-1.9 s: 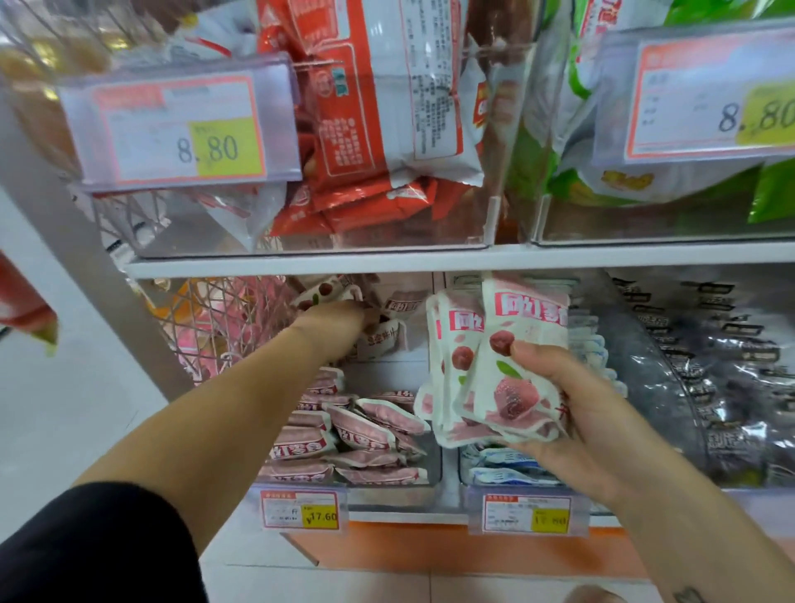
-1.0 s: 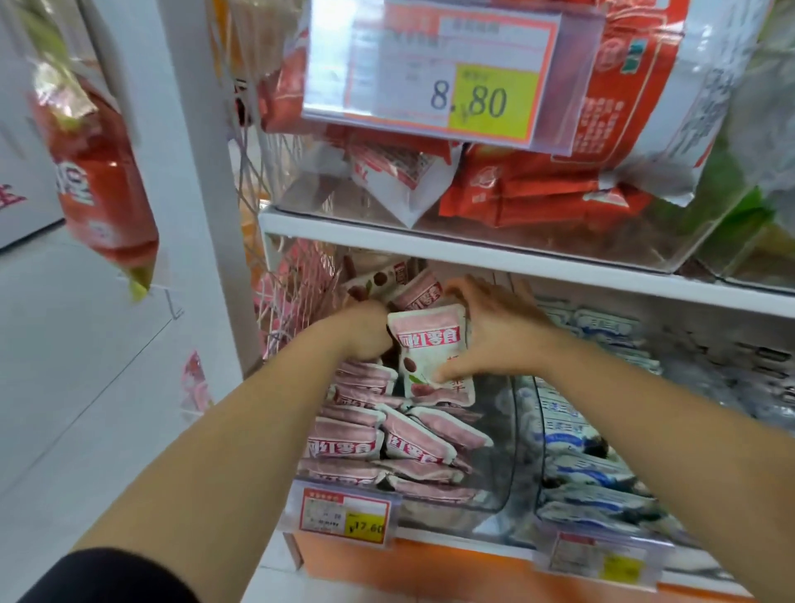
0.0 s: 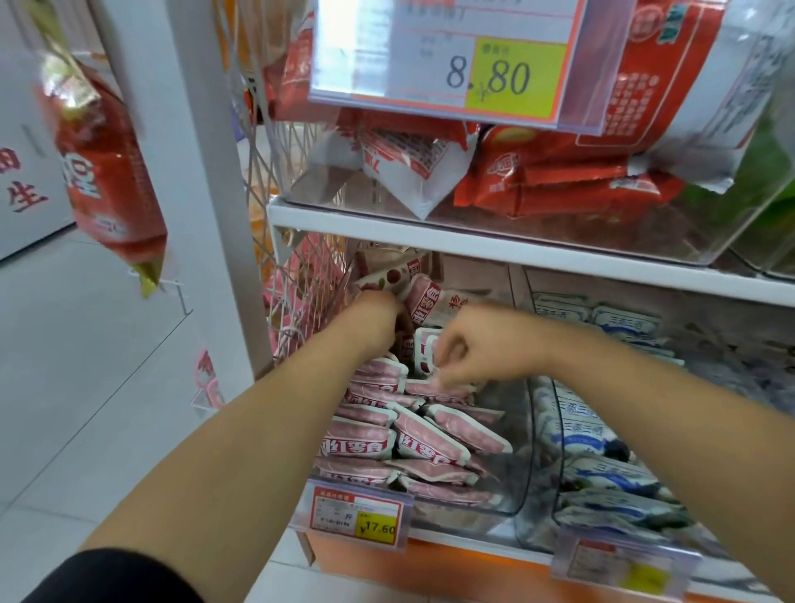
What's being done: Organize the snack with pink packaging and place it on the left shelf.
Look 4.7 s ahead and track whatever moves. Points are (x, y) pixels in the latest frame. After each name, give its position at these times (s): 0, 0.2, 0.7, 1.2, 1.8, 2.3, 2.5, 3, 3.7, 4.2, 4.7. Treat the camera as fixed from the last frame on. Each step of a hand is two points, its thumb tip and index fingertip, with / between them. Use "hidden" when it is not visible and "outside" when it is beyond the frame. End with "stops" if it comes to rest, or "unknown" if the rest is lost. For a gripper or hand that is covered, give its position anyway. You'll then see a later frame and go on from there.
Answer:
stack of pink snack packets: (435, 358) (456, 365) stops
pink and white snack packet: hidden hidden hidden hidden hidden hidden (418, 325) (399, 340) (376, 336) (339, 365) (326, 354)
pink and white snack packet: (389, 276) (389, 276) (389, 276) (389, 276) (389, 276) (389, 276) (389, 276) (389, 276) (397, 291) (404, 302) (400, 309)
pink and white snack packet: (435, 302) (423, 300) (458, 325) (453, 328) (461, 329) (470, 327) (471, 327) hidden hidden hidden hidden
left hand: (391, 318)/(409, 320) (390, 314)/(406, 317) (384, 287)/(403, 282) (429, 290)/(438, 288) (443, 330)/(456, 327) (464, 301)/(472, 299) (413, 304)/(430, 293) (338, 386)/(363, 359) (407, 378)/(375, 302) (306, 370)/(312, 327) (299, 356)/(296, 292)
right hand: (433, 372)/(443, 364) (424, 305)/(402, 268) (484, 318)/(451, 307) (484, 354)/(458, 348) (479, 350)/(457, 353) (516, 335)/(490, 325) (494, 338)/(471, 323) (404, 335)/(380, 329) (377, 342)/(380, 359) (421, 312)/(397, 294) (415, 323)/(416, 302)

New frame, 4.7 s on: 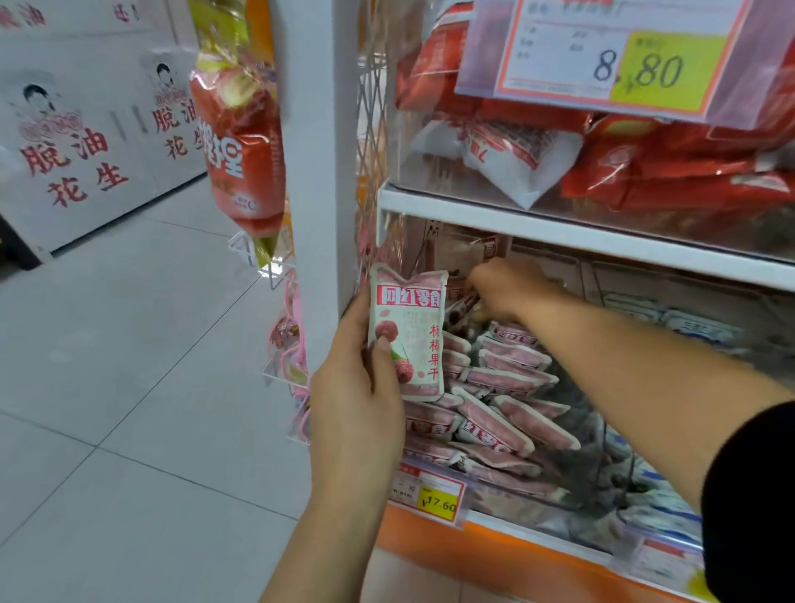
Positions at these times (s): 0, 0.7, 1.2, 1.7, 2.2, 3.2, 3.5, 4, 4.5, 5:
pink and white snack packet: (407, 333) (425, 331) (423, 334) (423, 334) (498, 376) (459, 285) (454, 301) (465, 297) (470, 282) (499, 286)
pink and white snack packet: (461, 298) (474, 318) (469, 316) (456, 318) (436, 320) (449, 320) (446, 328) (462, 335) (458, 320) (465, 319)
left hand: (381, 333)/(383, 273) (380, 324)/(379, 274) (378, 323)/(372, 270) (376, 324)/(373, 270) (442, 354)/(474, 328) (482, 356)/(458, 319) (481, 360)/(461, 321) (485, 359)/(458, 304) (481, 356)/(448, 304) (484, 357)/(450, 307)
right hand: (474, 314)/(476, 293) (451, 306)/(457, 297) (461, 329)/(449, 316) (446, 337)/(441, 329) (509, 364)/(499, 340) (478, 263)/(480, 263) (471, 290)/(467, 294) (487, 334)/(451, 332) (490, 265)/(485, 280) (500, 285)/(510, 292)

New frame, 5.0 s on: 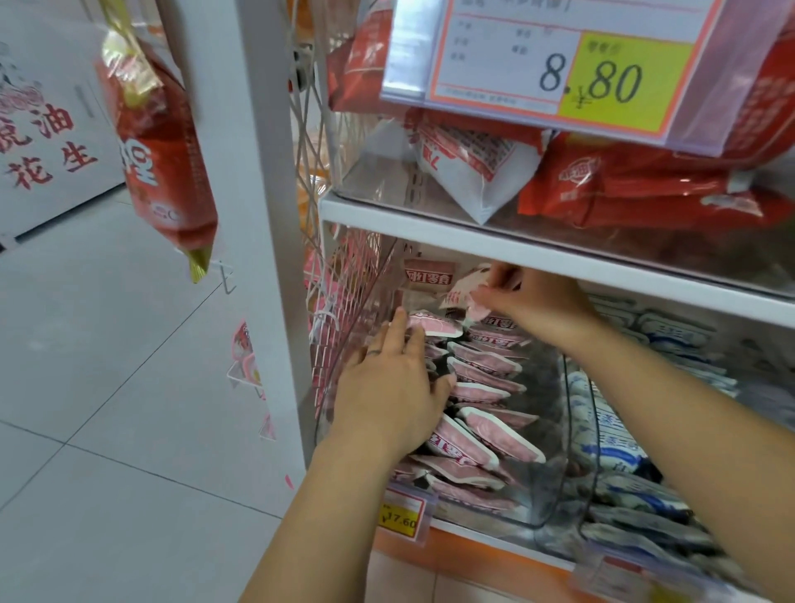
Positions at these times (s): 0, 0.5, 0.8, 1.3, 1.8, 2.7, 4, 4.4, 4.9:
pink and white snack packet: (467, 293) (439, 297) (441, 317) hidden hidden hidden hidden hidden hidden
pink and white snack packet: (429, 276) (429, 276) (429, 276) (426, 276) (445, 282) (452, 301) (442, 302) (442, 302) hidden
pink and white snack packet: hidden hidden hidden hidden (420, 271) (420, 271) (433, 264) (437, 258) (439, 290)
left hand: (451, 366)/(420, 311) (453, 366)/(422, 307) (446, 347)/(430, 286) (445, 343)/(431, 285) (445, 345)/(438, 300) (446, 338)/(433, 276) (447, 339)/(438, 306) (446, 339)/(433, 301) (438, 337)/(432, 300)
right hand: (471, 289)/(481, 297) (444, 285)/(439, 289) (443, 313)/(441, 328) (462, 287)/(452, 284) (478, 248)/(464, 271) (453, 294)/(439, 296) (454, 239)/(446, 260) (478, 252)/(476, 256) (427, 305)/(421, 282)

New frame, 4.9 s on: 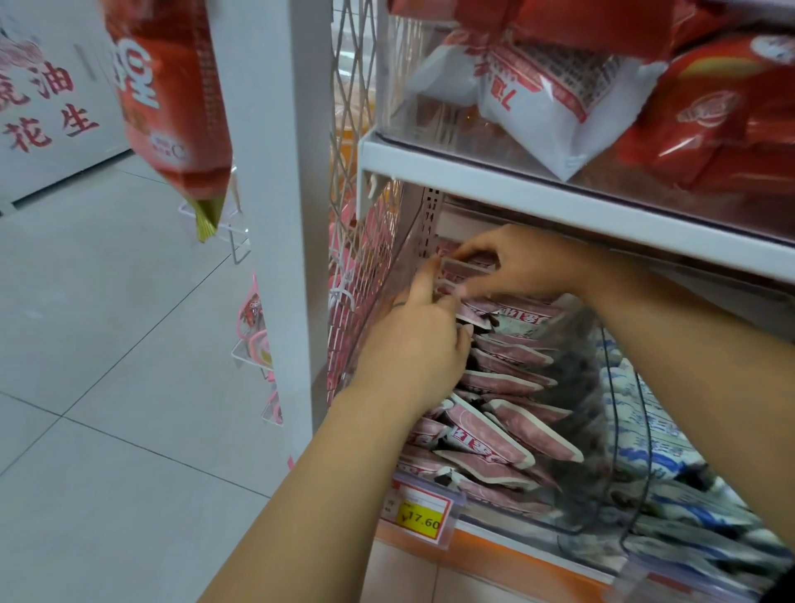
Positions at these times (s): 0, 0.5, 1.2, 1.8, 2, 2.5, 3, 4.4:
pink and white snack packet: (465, 272) (448, 291) (434, 291) (416, 299) (423, 298) (438, 294) stops
pink and white snack packet: (488, 434) (488, 434) (488, 434) (488, 434) (488, 434) (488, 434) (518, 447) (518, 424)
left hand: (466, 322)/(459, 282) (454, 403)/(450, 369) (460, 374)/(456, 353) (431, 404)/(439, 377) (426, 417)/(429, 379) (430, 390)/(439, 332) (463, 416)/(467, 383) (487, 379)/(498, 360)
right hand: (452, 288)/(445, 262) (422, 265)/(438, 282) (438, 272)/(411, 267) (437, 326)/(408, 298) (438, 302)/(407, 268) (467, 318)/(425, 301) (524, 479)/(504, 440) (610, 469)/(587, 443)

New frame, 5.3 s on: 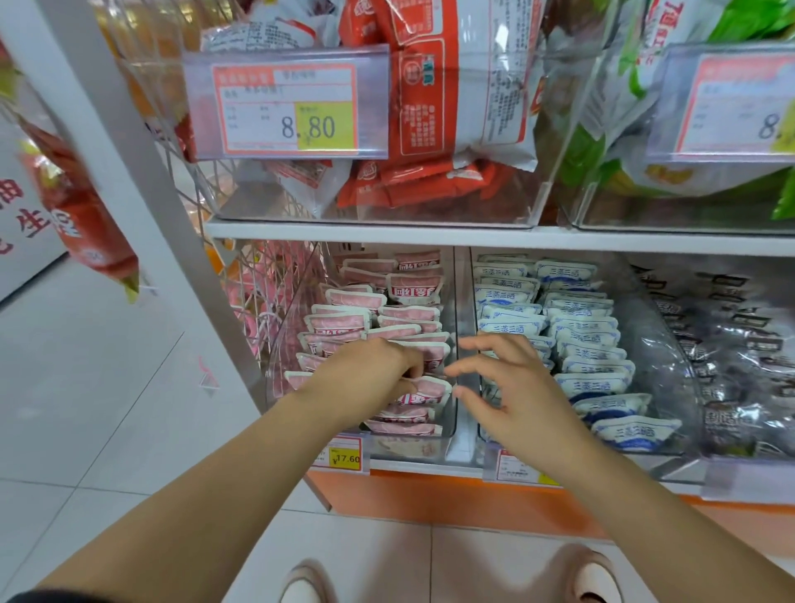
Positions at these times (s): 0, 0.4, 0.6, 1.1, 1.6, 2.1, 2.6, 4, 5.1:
left hand: (417, 379)/(411, 374) (420, 379)/(404, 381) (415, 380)/(397, 392) (400, 336)/(413, 322) (411, 304)/(414, 309) (406, 298)/(412, 285) (422, 311)/(419, 283) (411, 290)/(417, 282) (363, 337)/(366, 313)
right hand: (452, 387)/(440, 375) (452, 386)/(439, 372) (450, 385)/(437, 373) (451, 372)/(439, 351) (417, 367)/(416, 347) (419, 367)/(410, 348) (438, 340)/(433, 308) (438, 345)/(431, 313) (389, 310)/(382, 289)

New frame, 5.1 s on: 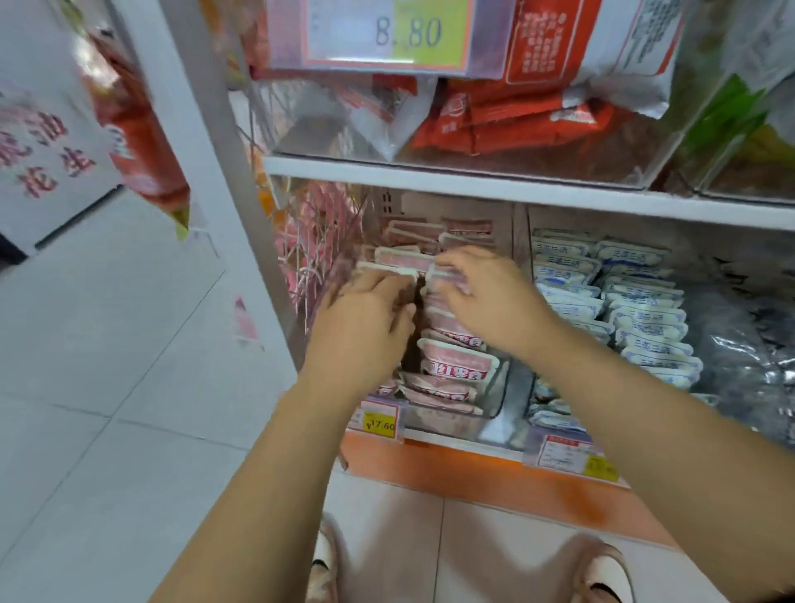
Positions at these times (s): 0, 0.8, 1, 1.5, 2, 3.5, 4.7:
left hand: (410, 302)/(413, 277) (342, 297)/(362, 277) (340, 292)/(358, 275) (331, 293)/(352, 274) (331, 288)/(352, 269) (360, 385)/(370, 378) (291, 426)/(330, 397)
right hand: (439, 277)/(432, 254) (383, 237)/(394, 243) (376, 224)/(382, 229) (399, 255)/(397, 253) (380, 254)/(385, 255) (366, 297)/(366, 302) (467, 367)/(453, 384)

